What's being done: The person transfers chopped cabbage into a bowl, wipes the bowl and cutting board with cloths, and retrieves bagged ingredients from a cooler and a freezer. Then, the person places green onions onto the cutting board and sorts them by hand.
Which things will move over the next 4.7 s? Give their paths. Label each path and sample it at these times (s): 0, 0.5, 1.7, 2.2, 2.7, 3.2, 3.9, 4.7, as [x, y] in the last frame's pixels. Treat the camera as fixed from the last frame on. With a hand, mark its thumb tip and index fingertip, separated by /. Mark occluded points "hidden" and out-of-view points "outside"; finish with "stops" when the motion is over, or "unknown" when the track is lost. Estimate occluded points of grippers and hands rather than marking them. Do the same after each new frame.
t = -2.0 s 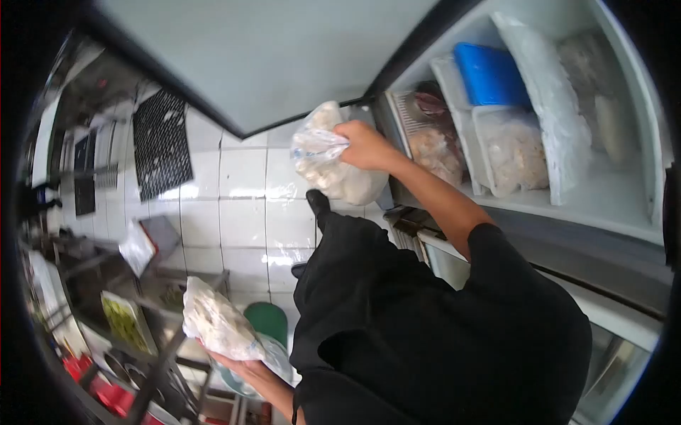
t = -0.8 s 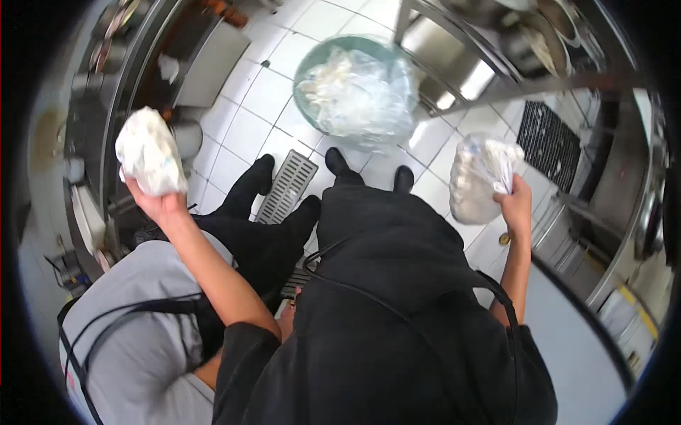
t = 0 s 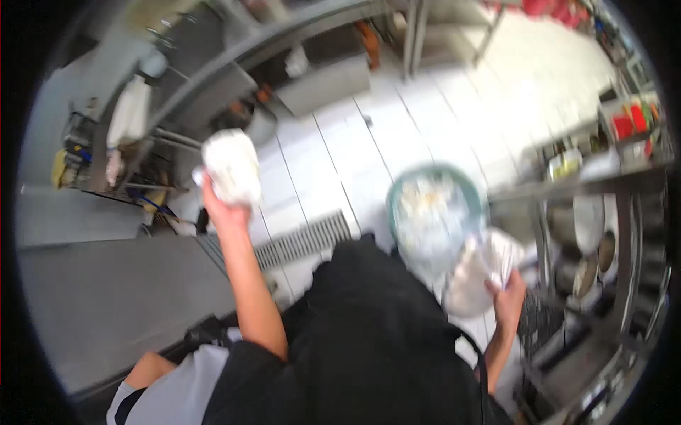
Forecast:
small plastic bag of white food: [231, 167] [182, 146] [209, 24] [219, 30] [229, 32] [238, 34] [240, 37] [228, 37]
large clear plastic bag of pale food: [479, 273] [424, 165] hidden hidden hidden hidden hidden hidden
left hand: [205, 171]/[219, 155] [162, 152]/[174, 137] [194, 28]/[203, 22] [205, 33]/[212, 30] unknown
right hand: [490, 283]/[498, 271] [433, 156]/[439, 139] unknown

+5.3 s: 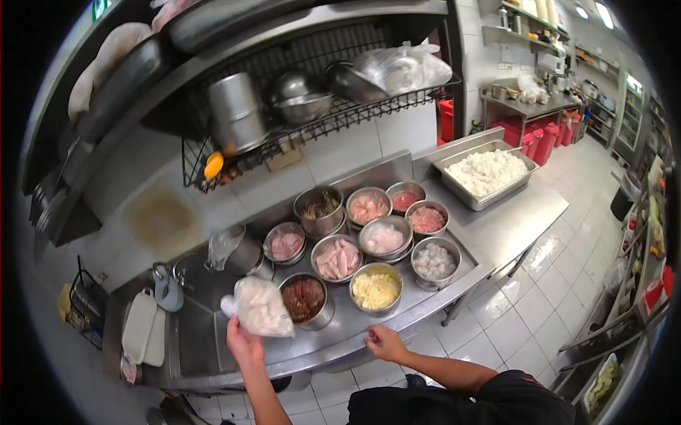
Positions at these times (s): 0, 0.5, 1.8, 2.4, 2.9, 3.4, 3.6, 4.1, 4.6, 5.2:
small plastic bag of white food: [262, 307] [396, 61] hidden hidden hidden hidden hidden hidden hidden hidden
left hand: [234, 316]/[243, 304] [362, 61]/[365, 55] [589, 176]/[586, 174] [642, 199]/[643, 198] [616, 174]/[615, 175] [650, 176]/[650, 175] [651, 177]/[651, 176] [656, 182]/[656, 182] unknown
right hand: [366, 340]/[369, 331] [415, 329]/[417, 324] [602, 253]/[602, 251] [630, 256]/[629, 257] [642, 215]/[641, 215] [658, 223]/[658, 224] [663, 217]/[663, 219] unknown

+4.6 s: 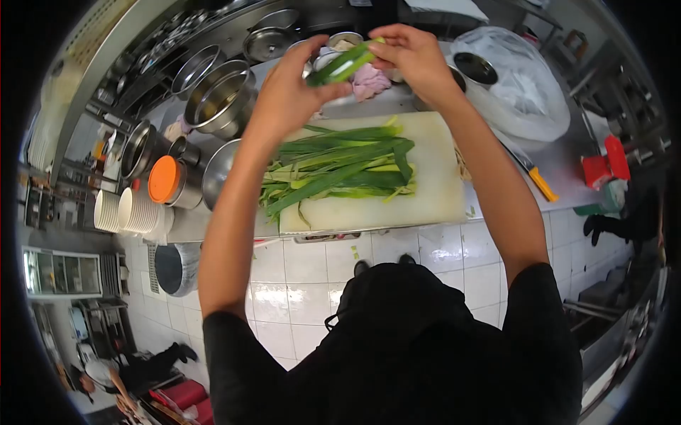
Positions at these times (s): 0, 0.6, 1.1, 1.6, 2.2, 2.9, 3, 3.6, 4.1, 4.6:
handful of green onion stalks: [340, 66] [315, 49] [542, 157] [549, 173] [544, 179] [505, 184] [495, 182] [444, 205] [420, 214] [447, 239]
single green onion stalk: hidden hidden hidden hidden hidden [358, 139] [347, 138] [288, 223] [387, 215] [388, 231]
left hand: [341, 82]/[325, 46] [336, 56]/[333, 42] [564, 130]/[553, 114] [416, 139]/[412, 127] [405, 145]/[398, 133] [339, 129]/[326, 112] [319, 128]/[305, 114] [281, 227]/[277, 227] [390, 247]/[391, 230] [366, 207]/[368, 205]
right hand: [372, 46]/[370, 37] [460, 129]/[455, 118] [527, 179]/[523, 161] [554, 160]/[553, 160] [546, 164]/[547, 159] [493, 197]/[493, 190] [482, 198]/[482, 190] [432, 218]/[432, 215] [412, 233]/[412, 225] [458, 264]/[458, 254]

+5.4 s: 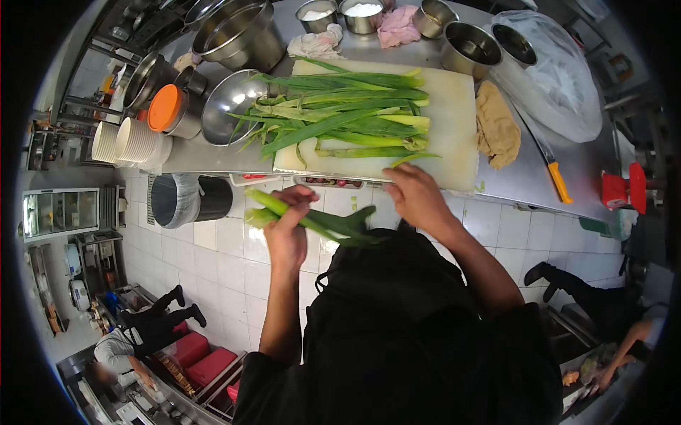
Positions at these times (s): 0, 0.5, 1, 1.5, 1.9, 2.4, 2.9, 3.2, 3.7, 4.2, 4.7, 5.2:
knife with orange handle: [548, 156] [548, 156] [548, 156] [548, 156] [548, 156] [543, 180] [545, 211] [479, 238] [459, 219] [516, 195] [532, 162] [541, 140]
handful of green onion stalks: [309, 220] [316, 176] [317, 191] [369, 176] [357, 181] [390, 169] [409, 191] [397, 213] [386, 215] [348, 201] [399, 186] [402, 189]
left hand: [307, 203]/[301, 195] [354, 168]/[354, 150] [352, 178]/[347, 165] [405, 174]/[412, 152] [397, 176]/[401, 156] [405, 170]/[399, 154] [403, 154]/[399, 146] [388, 180]/[387, 177] [381, 186]/[379, 179] [335, 173]/[334, 162] [422, 168]/[412, 170] [420, 157]/[413, 158]
right hand: [390, 189]/[386, 173] [432, 168]/[430, 158] [452, 165]/[452, 162] [514, 156]/[518, 148] [555, 181]/[560, 171] [546, 204]/[552, 191] [538, 247]/[540, 242] [495, 275]/[499, 267] [476, 260]/[481, 253] [520, 231]/[524, 225] [541, 183]/[546, 172] [447, 152]/[442, 150]

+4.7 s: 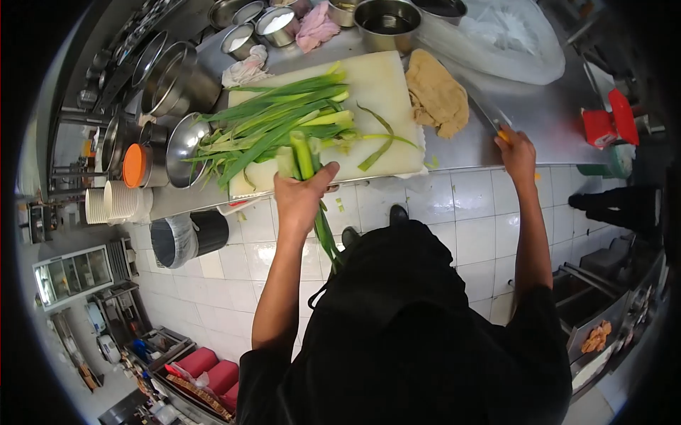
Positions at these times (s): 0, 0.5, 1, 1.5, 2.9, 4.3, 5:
knife with orange handle: [492, 120] [496, 94] stops
handful of green onion stalks: [313, 191] [316, 193] [324, 163] [217, 267] [196, 332] [146, 249] [104, 106]
green onion leaf scrap: [378, 151] [368, 160] [358, 160] [354, 151] [118, 287] hidden hidden
left hand: [333, 167]/[323, 172] [326, 157]/[321, 159] [342, 151]/[337, 145] [204, 242]/[206, 247] [184, 317]/[185, 320] [153, 230]/[149, 238] [151, 99]/[137, 79]
right hand: [502, 139]/[505, 126] [378, 138]/[373, 137] [341, 137]/[335, 127] [375, 145]/[370, 141] [146, 263]/[144, 254] [342, 93]/[337, 81] [106, 106]/[105, 93]

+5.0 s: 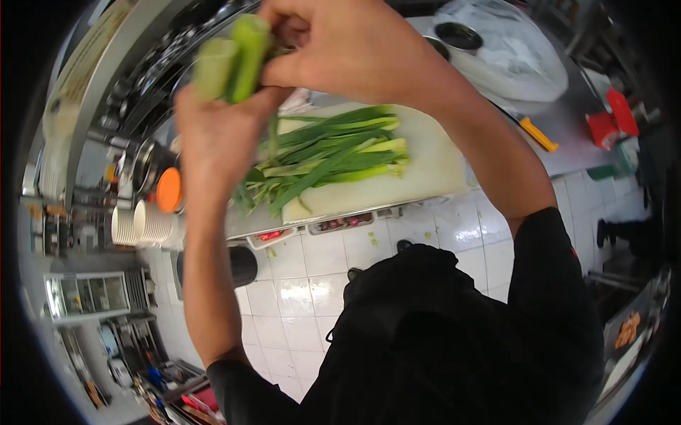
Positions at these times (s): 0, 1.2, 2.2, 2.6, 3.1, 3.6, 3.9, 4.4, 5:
knife with orange handle: [516, 116] [511, 132] [538, 190] [530, 140] [516, 123] stops
handful of green onion stalks: [238, 72] [385, 223] [326, 220] [304, 209] [347, 185] [348, 174] [328, 137] [316, 218] [418, 100]
green onion leaf scrap: hidden hidden [465, 150] [465, 150] [464, 157] [481, 111] stops
left hand: [287, 85]/[262, 65] [369, 194]/[366, 185] [322, 203]/[310, 185] [332, 198]/[319, 194] [377, 166]/[379, 152] [383, 161]/[386, 142] [344, 144]/[334, 126] [342, 202]/[338, 185] [435, 114]/[425, 94]
right hand: [280, 61]/[261, 53] [526, 158]/[529, 147] [536, 226]/[543, 214] [524, 170]/[530, 155] [476, 155]/[469, 147] [489, 124]/[490, 114] [406, 149]/[410, 129] [398, 152]/[396, 133] [445, 94]/[443, 66]

